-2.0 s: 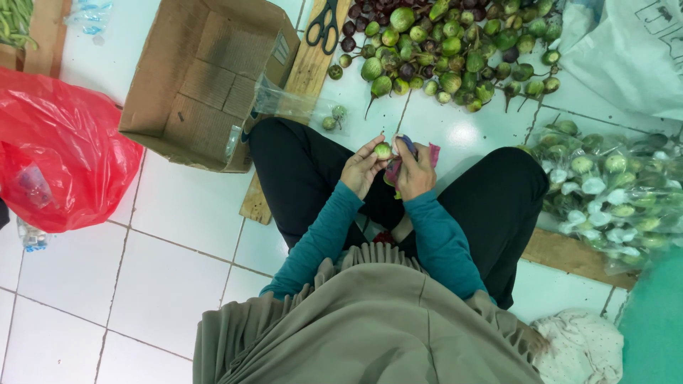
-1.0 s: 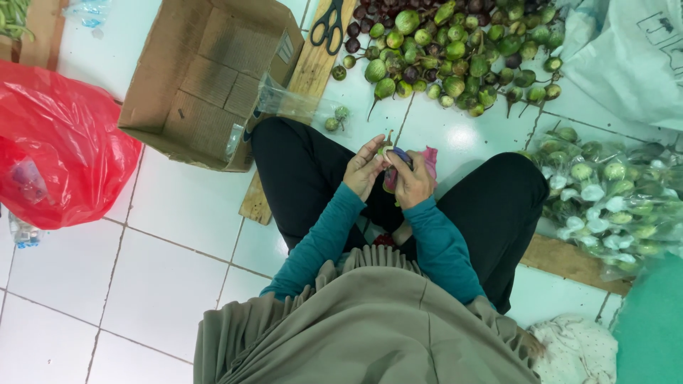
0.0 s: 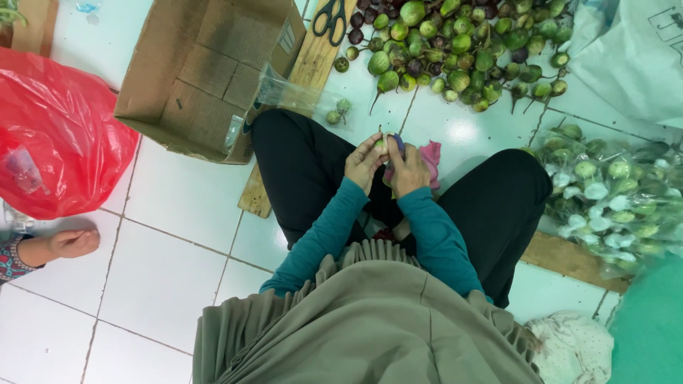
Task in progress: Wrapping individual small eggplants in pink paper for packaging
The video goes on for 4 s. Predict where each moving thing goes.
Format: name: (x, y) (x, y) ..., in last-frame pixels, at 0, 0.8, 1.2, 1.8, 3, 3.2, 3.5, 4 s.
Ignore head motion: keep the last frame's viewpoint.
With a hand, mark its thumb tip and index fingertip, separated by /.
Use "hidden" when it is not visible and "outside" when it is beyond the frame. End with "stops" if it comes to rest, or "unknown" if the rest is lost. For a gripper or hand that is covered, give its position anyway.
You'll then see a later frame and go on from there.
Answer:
small green eggplant: (381, 146) (388, 145) (386, 152) (388, 149) (380, 152) (381, 150) (390, 159) (375, 148)
left hand: (381, 147)/(380, 133) (387, 146)/(385, 133) (384, 154)/(384, 139) (382, 151)/(384, 137) (378, 150)/(379, 138) (382, 151)/(373, 132) (394, 159)/(384, 136) (370, 147)/(374, 136)
right hand: (398, 158)/(388, 140) (408, 159)/(407, 139) (404, 161)/(400, 138) (408, 157)/(406, 136) (398, 161)/(387, 146) (411, 155)/(404, 136) (403, 155)/(397, 147) (438, 146)/(440, 131)

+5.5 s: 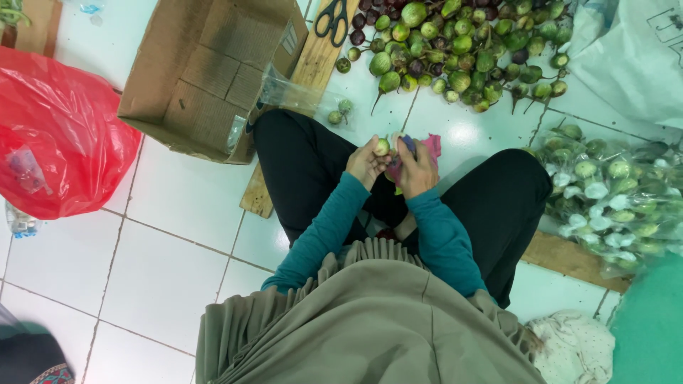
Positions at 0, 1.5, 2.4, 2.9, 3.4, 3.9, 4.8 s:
left hand: (378, 137)/(379, 147) (382, 147)/(384, 137) (380, 144)/(381, 135) (386, 147)/(388, 136) (391, 150)/(370, 130) (389, 150)/(366, 126) (380, 142)/(383, 130)
right hand: (406, 155)/(396, 140) (397, 165)/(385, 145) (391, 172)/(382, 151) (397, 166)/(391, 142) (402, 162)/(389, 145) (403, 161)/(386, 145) (395, 165)/(383, 147)

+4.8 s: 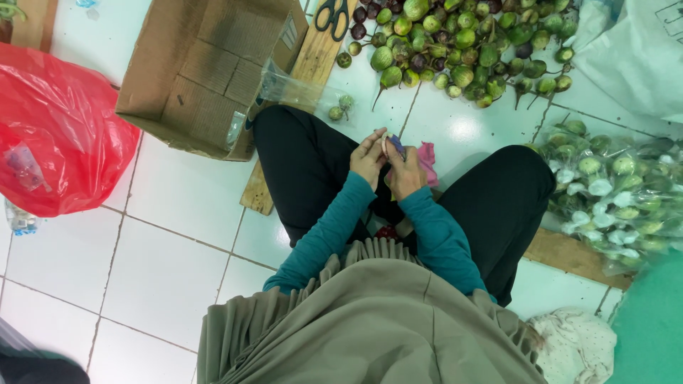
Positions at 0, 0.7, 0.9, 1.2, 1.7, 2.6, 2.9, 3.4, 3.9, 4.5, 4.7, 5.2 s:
small green eggplant: (382, 143) (390, 147) (389, 141) (390, 147) (393, 157) (394, 152) (388, 148) (379, 147) (377, 142) (378, 142) (381, 136) (381, 142)
pink, yellow and blue cloth: (423, 162) (416, 159) (415, 159) (407, 168) (431, 156) (437, 157) (438, 159) (432, 160) (428, 160) (422, 103) (452, 137) (481, 126)
left hand: (380, 139)/(382, 126) (388, 146)/(387, 137) (389, 144)/(388, 130) (391, 150)/(382, 128) (400, 159)/(392, 136) (401, 159)/(389, 124) (394, 152)/(376, 122) (373, 142)/(375, 134) (372, 136)/(375, 129) (374, 135)/(377, 129) (377, 131)/(380, 124) (378, 137)/(381, 131)
right hand: (395, 162)/(383, 143) (406, 158)/(400, 134) (407, 157)/(400, 134) (418, 154)/(408, 133) (403, 162)/(399, 145) (414, 159)/(410, 151) (408, 160)/(404, 136) (412, 160)/(413, 131) (423, 158)/(462, 136) (429, 101)/(463, 85) (462, 143)/(493, 143) (509, 112)/(537, 107)

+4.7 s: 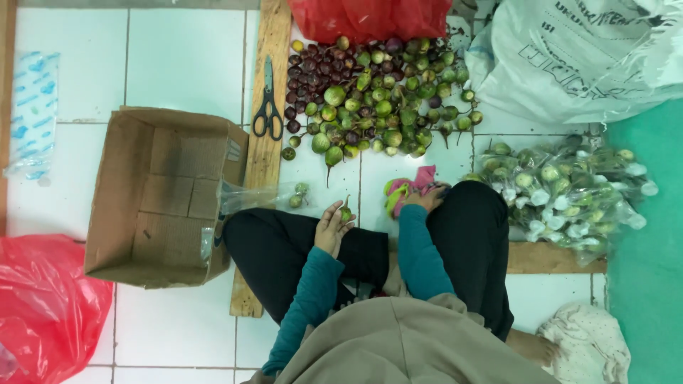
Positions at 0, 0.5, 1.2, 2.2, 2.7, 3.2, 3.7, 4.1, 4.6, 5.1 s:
pink, yellow and blue cloth: (408, 189) (429, 169) (446, 147) (363, 180) (372, 178) (366, 188) (347, 169) (341, 159) (363, 187) (363, 161)
right hand: (418, 191)/(444, 185) (447, 151)/(469, 142) (484, 118)/(481, 124) (380, 171)/(387, 148) (352, 200)/(342, 193) (351, 218)/(347, 213) (319, 187)/(318, 187) (313, 171)/(310, 170) (341, 217)/(341, 210) (344, 166)/(337, 163)

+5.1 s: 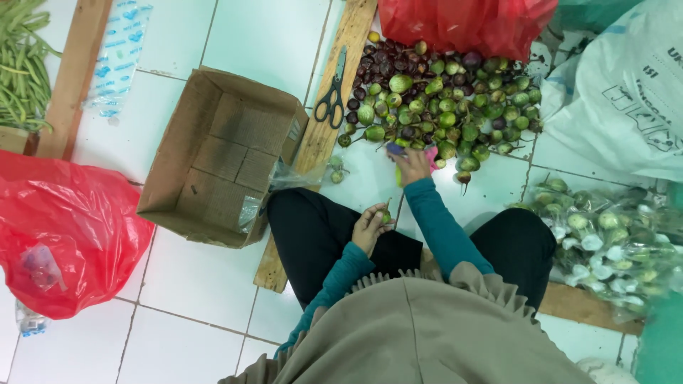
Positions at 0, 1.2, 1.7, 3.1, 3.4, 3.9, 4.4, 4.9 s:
small green eggplant: (384, 217) (388, 218) (387, 215) (393, 225) (395, 227) (391, 228) (383, 225) (386, 219)
pink, yellow and blue cloth: (416, 159) (442, 169) (427, 218) (439, 205) (397, 209) (400, 213) (398, 219) (411, 211)
left hand: (381, 212)/(384, 204) (385, 215)/(387, 206) (385, 213)/(386, 204) (393, 223)/(382, 207) (395, 225)/(385, 207) (393, 222)/(385, 209) (392, 216)/(389, 209) (383, 214)/(384, 210)
right hand: (396, 160)/(390, 156) (459, 159)/(475, 156) (446, 204)/(451, 192) (446, 193)/(469, 189) (396, 206)/(408, 193) (398, 208)/(403, 198) (397, 221)/(398, 207) (419, 200)/(423, 194)

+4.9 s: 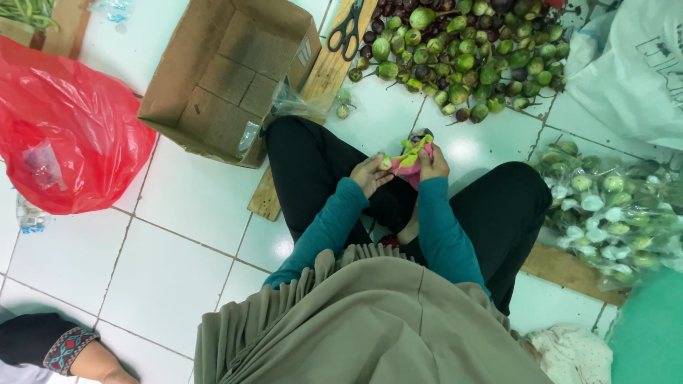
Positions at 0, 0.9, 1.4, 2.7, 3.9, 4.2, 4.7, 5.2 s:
left hand: (383, 155)/(385, 155) (386, 165)/(385, 153) (395, 172)/(393, 154) (397, 178)/(380, 143) (400, 177)/(384, 140) (395, 178)/(383, 140) (400, 174)/(383, 141) (401, 175)/(383, 141)
right hand: (422, 147)/(427, 142) (389, 164)/(386, 147) (388, 163)/(404, 141) (415, 150)/(426, 138) (421, 150)/(430, 140) (388, 164)/(391, 153) (421, 141)/(429, 135) (407, 156)/(408, 148)

